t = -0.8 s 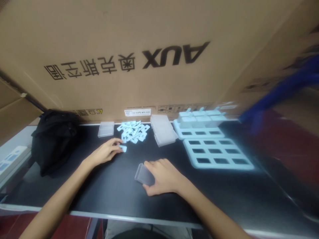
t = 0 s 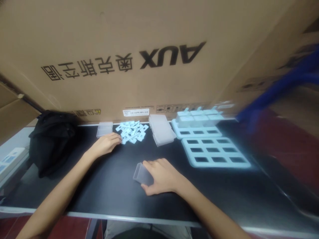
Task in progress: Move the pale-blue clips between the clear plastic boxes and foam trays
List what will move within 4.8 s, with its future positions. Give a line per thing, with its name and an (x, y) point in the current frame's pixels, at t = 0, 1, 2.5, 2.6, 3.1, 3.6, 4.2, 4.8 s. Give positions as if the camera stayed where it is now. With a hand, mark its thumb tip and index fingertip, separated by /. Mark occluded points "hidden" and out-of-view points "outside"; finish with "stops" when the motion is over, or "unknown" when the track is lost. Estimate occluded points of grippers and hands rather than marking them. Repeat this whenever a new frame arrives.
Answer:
clear plastic popsicle mold: (143, 174) (127, 162) (103, 140) stops
clear plastic popsicle mold: (213, 123) (213, 123) hidden (214, 122) (212, 117) (182, 135) (179, 136) (178, 140)
pale-blue slotted mold lid: (215, 117) (215, 117) hidden (217, 116) (218, 108) (183, 125) (179, 126) (177, 131)
pale-blue popsicle stick: hidden hidden hidden hidden (225, 101) hidden hidden (178, 125)
left hand: (119, 143)/(122, 144) (118, 168)/(122, 159) (98, 147)/(99, 143) (99, 148)/(100, 144) (117, 154)/(119, 153) (152, 153)/(154, 141) (155, 154)/(158, 140) (148, 146)/(150, 142)
right hand: (144, 187)/(147, 172) (140, 180)/(147, 170) unknown

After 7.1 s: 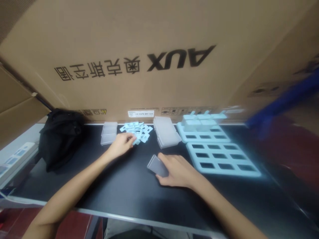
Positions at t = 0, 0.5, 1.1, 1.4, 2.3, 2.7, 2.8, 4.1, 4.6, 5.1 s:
clear plastic popsicle mold: (158, 167) (157, 167) (156, 167) (154, 172) (108, 125) stops
clear plastic popsicle mold: (207, 127) (207, 127) (207, 127) (207, 127) (207, 127) (207, 127) (207, 127) (204, 128) (208, 127) (166, 157)
pale-blue slotted mold lid: (136, 140) (135, 131) hidden hidden hidden hidden hidden hidden hidden hidden
pale-blue slotted mold lid: (208, 122) (208, 122) (208, 122) (208, 122) (208, 122) (208, 122) (208, 122) (206, 122) (211, 120) (162, 150)
pale-blue popsicle stick: hidden hidden hidden hidden hidden hidden hidden (208, 117) (217, 116) (158, 143)
left hand: (136, 138)/(133, 145) (135, 133)/(136, 130) (147, 151)/(147, 141) (150, 181)/(155, 164) (105, 127)/(103, 122) (106, 128)/(104, 123) (106, 128)/(104, 123) (145, 176)/(149, 178) (145, 177)/(149, 179) (147, 148)/(151, 141)
right hand: (159, 174)/(161, 166) (159, 176)/(161, 167) (158, 177)/(160, 167) (155, 180)/(156, 169) (155, 171)/(158, 166) (155, 170)/(158, 166) (155, 170)/(159, 165) (196, 128)/(207, 127) (197, 126)/(212, 125) (165, 162)/(169, 152)

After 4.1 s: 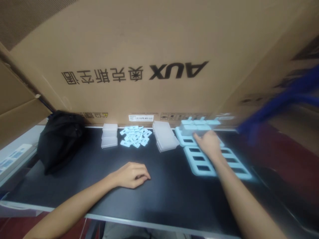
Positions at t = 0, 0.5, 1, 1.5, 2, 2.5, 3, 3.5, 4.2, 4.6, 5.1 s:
clear plastic popsicle mold: (200, 133) (204, 132) (167, 160) (157, 173) (156, 174) (155, 177) (154, 176) (154, 176) (154, 176) (151, 181) (109, 133)
pale-blue slotted mold lid: (202, 127) (207, 126) (162, 153) (150, 168) (150, 168) (149, 166) (141, 133) (145, 127) hidden hidden hidden
pale-blue popsicle stick: (204, 123) (212, 122) (159, 146) (135, 127) (132, 126) hidden hidden hidden hidden hidden hidden
left hand: (146, 179)/(150, 180) (146, 179)/(150, 181) (150, 150)/(153, 144) (134, 125)/(131, 127) (130, 126)/(131, 124) (152, 171)/(153, 166) (144, 134)/(143, 132) (145, 130)/(145, 129) (151, 150)/(151, 145) (143, 189)/(148, 180) (103, 138)/(102, 134)
right hand: (194, 133)/(203, 132) (195, 131)/(207, 131) (166, 164)/(169, 155) (155, 181)/(158, 171) (155, 183)/(158, 173) (155, 186)/(155, 173) (156, 185)/(158, 173) (156, 186)/(158, 174) (155, 186)/(159, 174) (152, 193)/(155, 179) (151, 181)/(153, 171)

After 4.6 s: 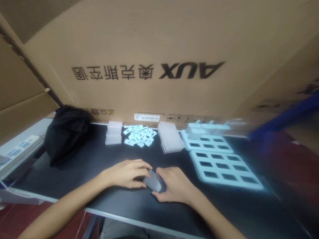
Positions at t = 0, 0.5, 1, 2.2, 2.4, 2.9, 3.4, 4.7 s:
clear plastic popsicle mold: (155, 182) (114, 130) stops
clear plastic popsicle mold: (194, 135) (194, 135) (194, 135) (196, 135) (195, 135) (207, 133) (155, 173) (155, 176)
pale-blue slotted mold lid: (196, 131) (196, 131) (196, 131) (197, 130) (197, 130) (211, 126) (150, 165) (149, 168)
pale-blue popsicle stick: hidden hidden hidden (199, 125) (198, 125) (215, 119) (146, 157) (138, 127)
left hand: (146, 189)/(151, 181) (108, 135)/(107, 131) (108, 134)/(108, 133) (126, 160)/(129, 161) (128, 163)/(129, 164) (133, 166)/(134, 167) (149, 156)/(149, 156) (137, 130)/(136, 131)
right hand: (155, 193)/(159, 181) (154, 182)/(156, 172) (155, 179)/(158, 174) (189, 135)/(200, 137) (189, 135)/(200, 136) (197, 133)/(207, 136) (153, 177)/(158, 171) (153, 182)/(159, 175)

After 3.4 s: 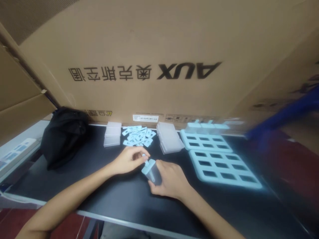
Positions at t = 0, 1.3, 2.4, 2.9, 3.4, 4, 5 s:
clear plastic popsicle mold: (154, 174) (154, 178) (152, 176) (153, 175) (152, 175) (152, 175) (113, 139)
pale-blue slotted mold lid: (149, 167) (148, 170) (143, 152) (143, 132) (143, 132) hidden hidden
pale-blue popsicle stick: (145, 158) (137, 128) hidden hidden hidden hidden hidden
left hand: (148, 158)/(148, 158) (136, 131)/(134, 132) (144, 148)/(145, 152) (143, 134)/(145, 133) (143, 134)/(144, 132) (149, 149)/(149, 146) (110, 144)/(107, 137)

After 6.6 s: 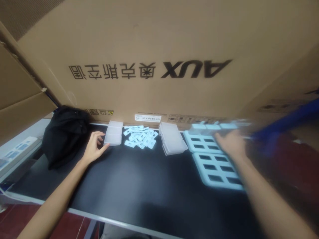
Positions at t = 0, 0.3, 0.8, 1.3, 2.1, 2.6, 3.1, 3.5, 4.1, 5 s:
clear plastic popsicle mold: (227, 131) (239, 129) (162, 170) (154, 180) (155, 180) (153, 180) (153, 178) (153, 180) (153, 181) (169, 125)
pale-blue slotted mold lid: (229, 126) (248, 123) (157, 161) (148, 171) (151, 169) (145, 172) (132, 152) (139, 147) (142, 148) (142, 148)
pale-blue popsicle stick: (234, 123) (255, 119) (152, 154) (138, 128) hidden hidden hidden hidden hidden hidden
left hand: (108, 143)/(104, 136) (107, 143)/(106, 138) (150, 159)/(151, 150) (134, 127)/(134, 126) (156, 177)/(157, 169) (150, 172)/(153, 168) (138, 147)/(140, 146) (138, 146)/(135, 150) (142, 160)/(144, 155) (144, 169)/(145, 169)
right hand: (214, 130)/(226, 132) (224, 125)/(242, 131) (158, 176)/(163, 169) (152, 187)/(157, 178) (153, 189)/(155, 176) (151, 187)/(156, 178) (153, 188)/(159, 179) (153, 190)/(158, 180) (153, 191)/(158, 181) (167, 129)/(166, 119)

